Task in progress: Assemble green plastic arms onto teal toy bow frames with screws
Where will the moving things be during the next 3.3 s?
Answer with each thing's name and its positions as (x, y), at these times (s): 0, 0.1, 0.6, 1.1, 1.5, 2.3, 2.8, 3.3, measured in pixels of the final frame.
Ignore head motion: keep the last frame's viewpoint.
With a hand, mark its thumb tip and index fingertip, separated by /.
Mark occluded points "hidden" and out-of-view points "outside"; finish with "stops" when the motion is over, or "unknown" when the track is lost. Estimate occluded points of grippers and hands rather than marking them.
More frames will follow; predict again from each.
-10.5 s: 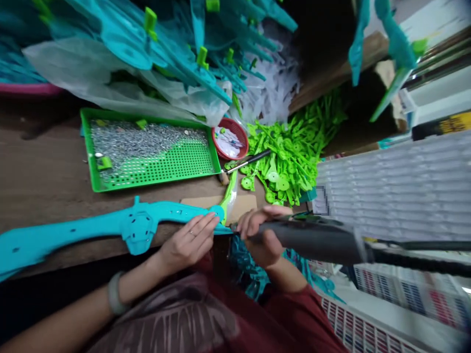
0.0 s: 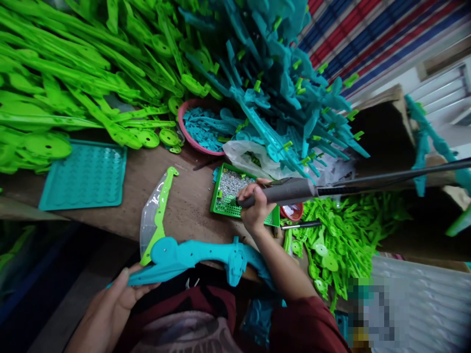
teal toy bow with green arms: (234, 259) (233, 258) (233, 251) (226, 238) stops
gray electric screwdriver: (280, 194) (279, 193) (321, 235) hidden hidden hidden outside outside
left hand: (130, 263)/(156, 264) (130, 265)/(154, 262) (131, 270)/(154, 263) (158, 350)/(164, 312) (201, 352)/(216, 331) outside (209, 304)/(211, 335) (117, 318)/(136, 297)
right hand: (256, 186)/(261, 181) (255, 187)/(260, 182) (275, 218)/(279, 203) unknown

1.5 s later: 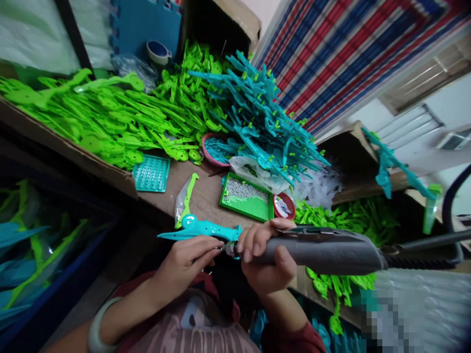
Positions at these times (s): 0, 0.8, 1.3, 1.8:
gray electric screwdriver: (313, 250) outside (302, 288) (243, 244)
left hand: (218, 251)/(225, 248) (240, 285)/(234, 294) (220, 252)/(221, 264) (167, 248)/(171, 250)
right hand: (282, 244)/(278, 228) outside (262, 280)/(250, 288) (203, 235)/(205, 220)

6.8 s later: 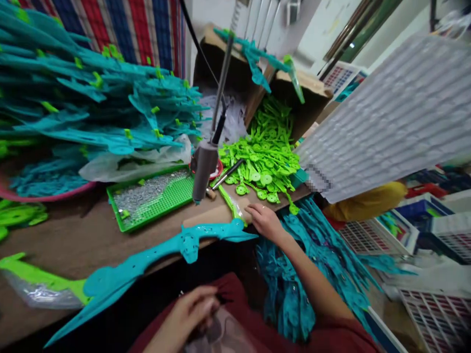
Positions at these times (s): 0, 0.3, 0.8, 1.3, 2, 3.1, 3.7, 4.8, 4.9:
teal toy bow with green arms: (189, 241) (187, 244) (173, 239) (168, 239) (176, 230) (179, 250) (175, 244) (169, 247) (169, 250)
small black-handled hammer: (226, 176) (226, 176) (226, 176) (226, 176) (226, 176) (279, 190) (262, 176) (241, 224) (249, 226)
right hand: (250, 215)/(240, 210) (240, 218)/(233, 216) (240, 230)/(235, 220) (238, 226)/(231, 216) (225, 193)/(220, 190) (272, 190)/(267, 188) (255, 175)/(252, 171) (245, 225)/(236, 219) (243, 231)/(233, 219)

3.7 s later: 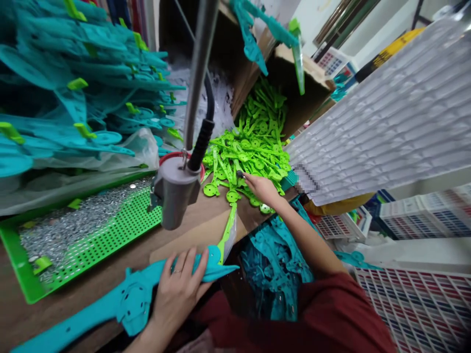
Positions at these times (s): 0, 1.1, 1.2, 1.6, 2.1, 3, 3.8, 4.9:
teal toy bow with green arms: (134, 299) (124, 308) (124, 309) (146, 283) (134, 297) hidden (129, 295) (126, 298)
small black-handled hammer: (252, 183) (229, 260) (239, 263) (232, 250) hidden outside (224, 211) (217, 213)
left hand: (209, 273)/(209, 252) (209, 273)/(189, 250) (208, 273)/(189, 251) (207, 278)/(192, 250) (167, 296)/(145, 279) unknown
right hand: (244, 184)/(241, 177) (233, 261)/(221, 250) (231, 269)/(218, 251) (220, 267)/(217, 268) unknown

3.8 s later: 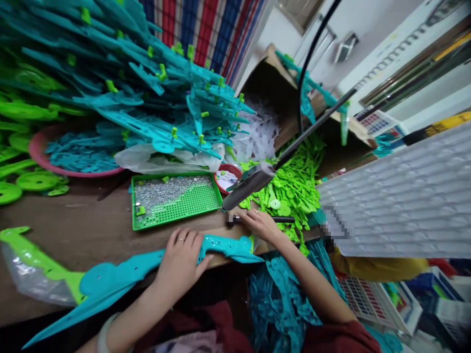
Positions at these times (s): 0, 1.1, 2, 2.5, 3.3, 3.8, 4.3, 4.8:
teal toy bow with green arms: (180, 253) (178, 254) (173, 256) (173, 255) (172, 255) (171, 257) (169, 259) (174, 255)
left hand: (207, 252)/(203, 238) (203, 253)/(203, 237) (200, 254)/(199, 238) (200, 252)/(200, 236) (199, 252)/(199, 237) (201, 258)/(199, 241) (200, 259)/(199, 243) (198, 274)/(201, 243)
right hand: (247, 220)/(240, 214) (234, 178)/(234, 179) (243, 216)/(241, 217) (228, 245)/(223, 247) (223, 245)/(217, 249) (222, 248)/(218, 248) stops

